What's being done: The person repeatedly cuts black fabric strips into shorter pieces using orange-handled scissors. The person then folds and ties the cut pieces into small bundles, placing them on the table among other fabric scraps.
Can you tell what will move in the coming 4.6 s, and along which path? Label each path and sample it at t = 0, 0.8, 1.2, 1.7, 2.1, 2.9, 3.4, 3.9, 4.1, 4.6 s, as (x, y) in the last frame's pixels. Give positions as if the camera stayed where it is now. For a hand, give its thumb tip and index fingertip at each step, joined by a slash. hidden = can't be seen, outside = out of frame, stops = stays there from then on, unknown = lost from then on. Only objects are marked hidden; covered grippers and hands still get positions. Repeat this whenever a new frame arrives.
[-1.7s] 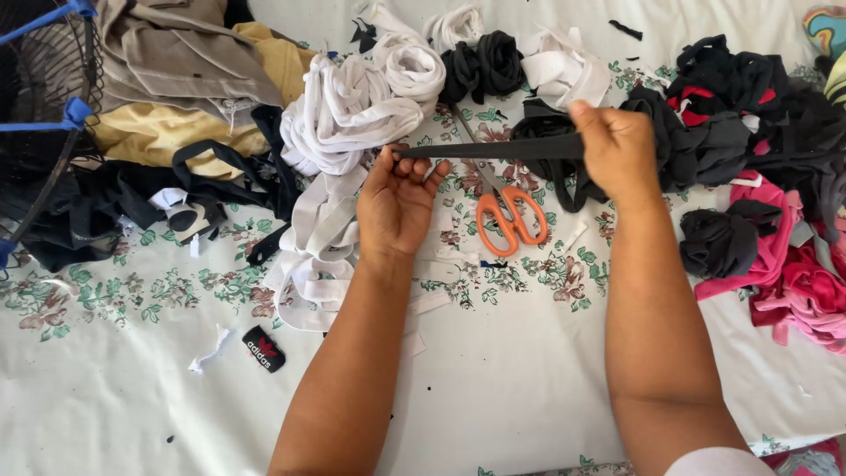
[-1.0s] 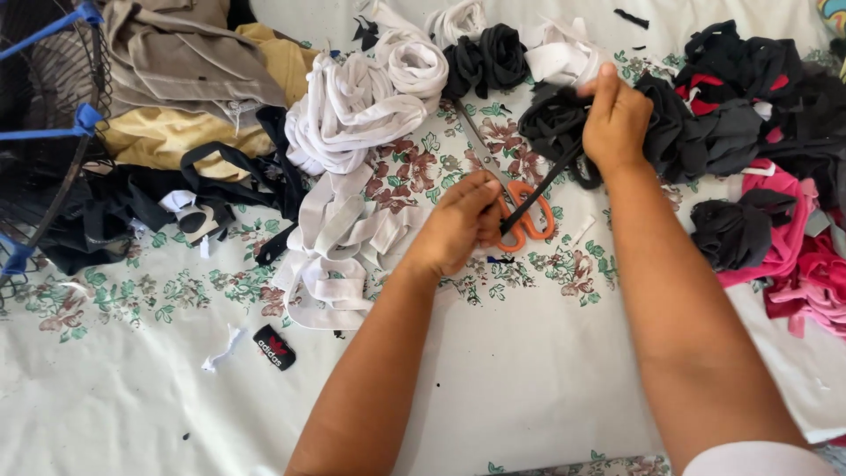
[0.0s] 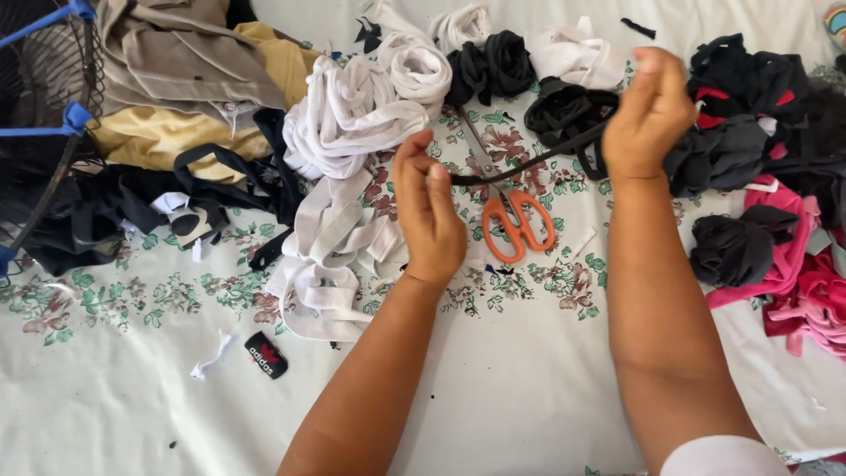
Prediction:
long black fabric strip: (529, 163) (531, 162) (576, 188) (576, 186) (469, 167) (557, 190) (581, 225) (470, 139) (416, 142) (516, 154)
left hand: (438, 167)/(442, 168) (488, 174)/(494, 193) (594, 265)/(585, 262) (589, 272)/(583, 262) (485, 186)/(440, 132) (571, 254)/(550, 278) (604, 323)/(577, 339) (445, 197)/(406, 141) (470, 199)/(444, 131) (463, 156)/(470, 198)
right hand: (644, 61)/(629, 60) (567, 77)/(551, 91) (596, 71)/(582, 83) (606, 72)/(595, 78) (492, 132)/(487, 138) (571, 77)/(573, 79) (583, 82)/(581, 75) (543, 92)/(533, 78) (453, 134)/(439, 106) (578, 74)/(551, 86)

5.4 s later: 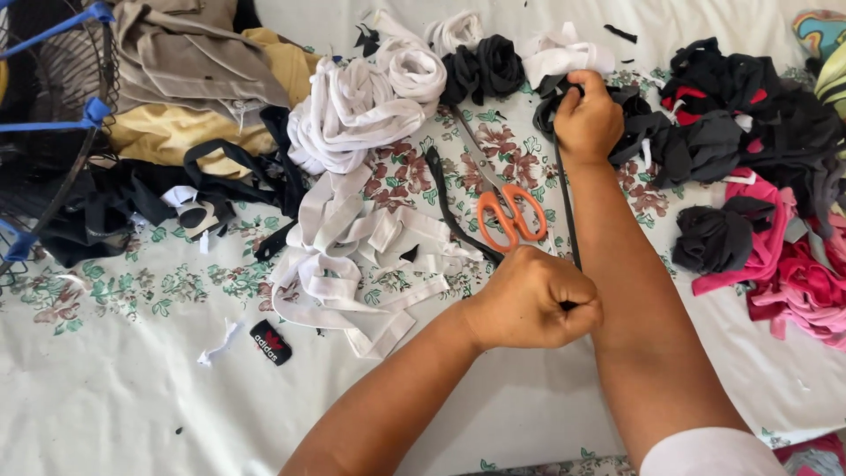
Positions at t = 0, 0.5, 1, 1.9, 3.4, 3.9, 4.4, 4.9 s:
long black fabric strip: (568, 212) (477, 131) (489, 150) (544, 184) (468, 169) (488, 168) (504, 129) (534, 178)
left hand: (585, 301)/(564, 314) (487, 190)/(442, 130) (467, 170)/(454, 174) (525, 203)/(502, 236) (437, 186)/(431, 157) (467, 172)/(453, 153) (483, 173)/(474, 168) (492, 198)/(478, 240)
right hand: (571, 84)/(570, 77) (505, 106)/(495, 91) (522, 107)/(497, 90) (585, 77)/(581, 72) (513, 117)/(515, 97) (552, 78)/(549, 83) (635, 43)/(612, 108) (591, 81)/(600, 107)

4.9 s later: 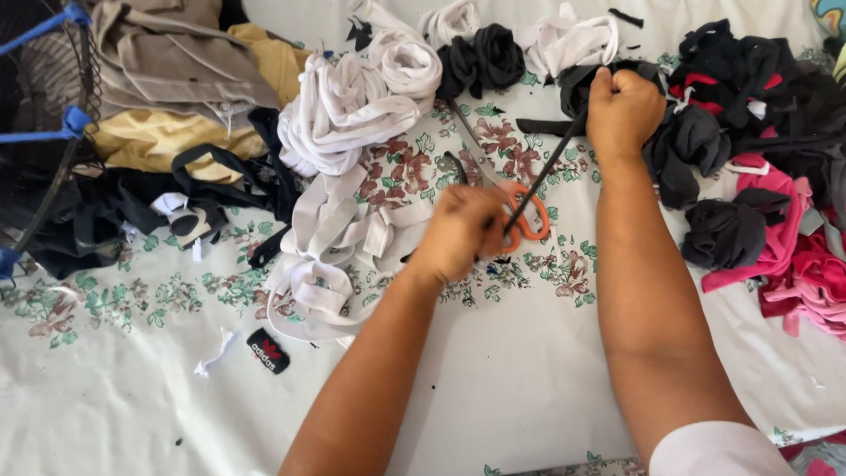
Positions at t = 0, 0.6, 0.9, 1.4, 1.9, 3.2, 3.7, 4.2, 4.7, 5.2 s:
long black fabric strip: (545, 172) (485, 155) (483, 176) (480, 140) (543, 174) (488, 199) (489, 214) (469, 195) (472, 195) (465, 191)
left hand: (503, 194)/(488, 237) (457, 166)/(403, 123) (489, 185)/(449, 116) (388, 138)/(397, 158) (482, 190)/(491, 203) (461, 168)/(454, 169) (443, 175)/(444, 168) (441, 168)/(448, 166) (443, 166)/(446, 164) (433, 161)/(442, 160)
right hand: (603, 71)/(612, 98) (597, 38)/(569, 72) (473, 143)/(454, 132) (566, 120)/(559, 119) (639, 46)/(636, 77) (540, 94)/(537, 103) (474, 198)/(473, 186) (463, 162)/(460, 164) (460, 157)/(461, 160) (464, 159)/(453, 155)

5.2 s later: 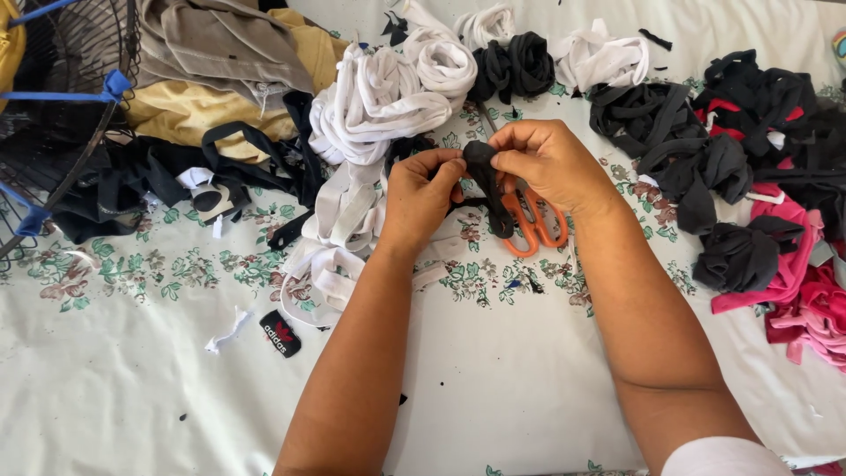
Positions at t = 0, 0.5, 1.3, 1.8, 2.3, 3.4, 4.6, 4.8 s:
long black fabric strip: (490, 193) (497, 193) (471, 197) (455, 194) (459, 200) (463, 200) (488, 177) (493, 177)
left hand: (461, 161)/(469, 160) (469, 163)/(470, 161) (459, 152)/(463, 156) (450, 150)/(458, 154) (472, 163)/(466, 163) (455, 156)/(464, 157) (483, 161)/(475, 157) (463, 155)/(481, 158)
right hand: (494, 161)/(482, 156) (493, 156)/(490, 149) (483, 159)/(469, 149) (470, 161)/(471, 164) (471, 159)/(473, 162) (473, 155)/(481, 153) (497, 172)/(512, 182) (527, 193)/(541, 199)

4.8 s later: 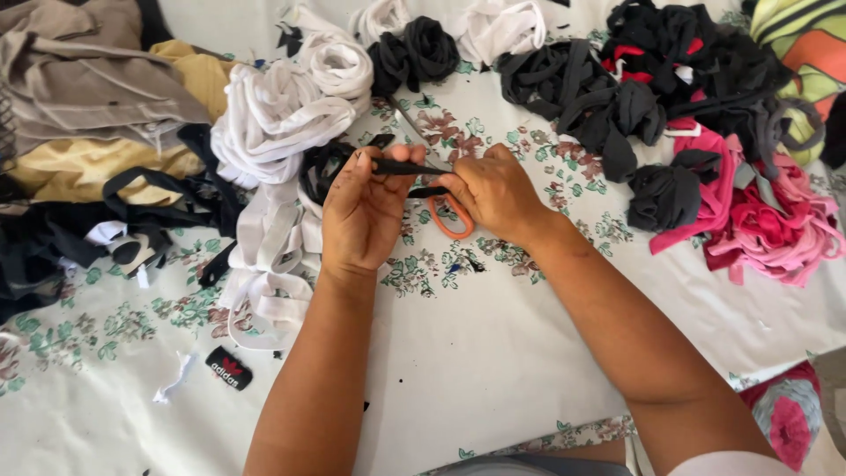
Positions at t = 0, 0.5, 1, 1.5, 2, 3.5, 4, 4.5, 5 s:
long black fabric strip: (403, 169) (430, 176) (458, 174) (341, 172) (328, 174) (369, 215) (390, 221) (309, 177) (304, 177)
bundled dark gray fabric strip: (665, 196) (665, 196) (665, 196) (450, 175) (470, 158) (396, 150) (403, 156) (412, 171) (406, 181)
left hand: (362, 154)/(381, 154) (456, 210)/(461, 220) (449, 208)/(456, 199) (412, 178)/(400, 172) (436, 198)/(425, 192) (339, 150)/(336, 139) (366, 161)/(353, 155) (381, 162)/(389, 155) (369, 161)/(366, 151)
right hand: (444, 177)/(460, 179) (535, 214)/(531, 202) (615, 201)/(615, 186) (425, 133)/(421, 111) (479, 101)/(475, 68) (422, 170)/(430, 162) (438, 147)/(417, 134) (411, 151)/(396, 140) (396, 169)/(392, 163)

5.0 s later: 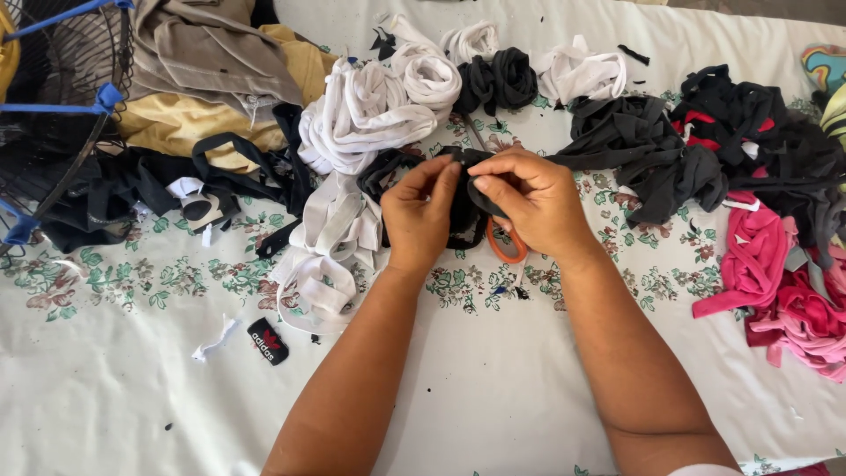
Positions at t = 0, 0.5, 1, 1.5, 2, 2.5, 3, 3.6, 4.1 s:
bundled dark gray fabric strip: (471, 196) (479, 206) (480, 206) (480, 207) (466, 219) (469, 206) (466, 209) (467, 210) (473, 203)
left hand: (449, 170)/(447, 159) (470, 180)/(471, 168) (473, 181)/(473, 172) (473, 185)/(474, 176) (466, 188)/(471, 188) (457, 170)/(462, 173) (448, 164)/(453, 170) (462, 182)/(469, 161) (462, 175)/(467, 164)

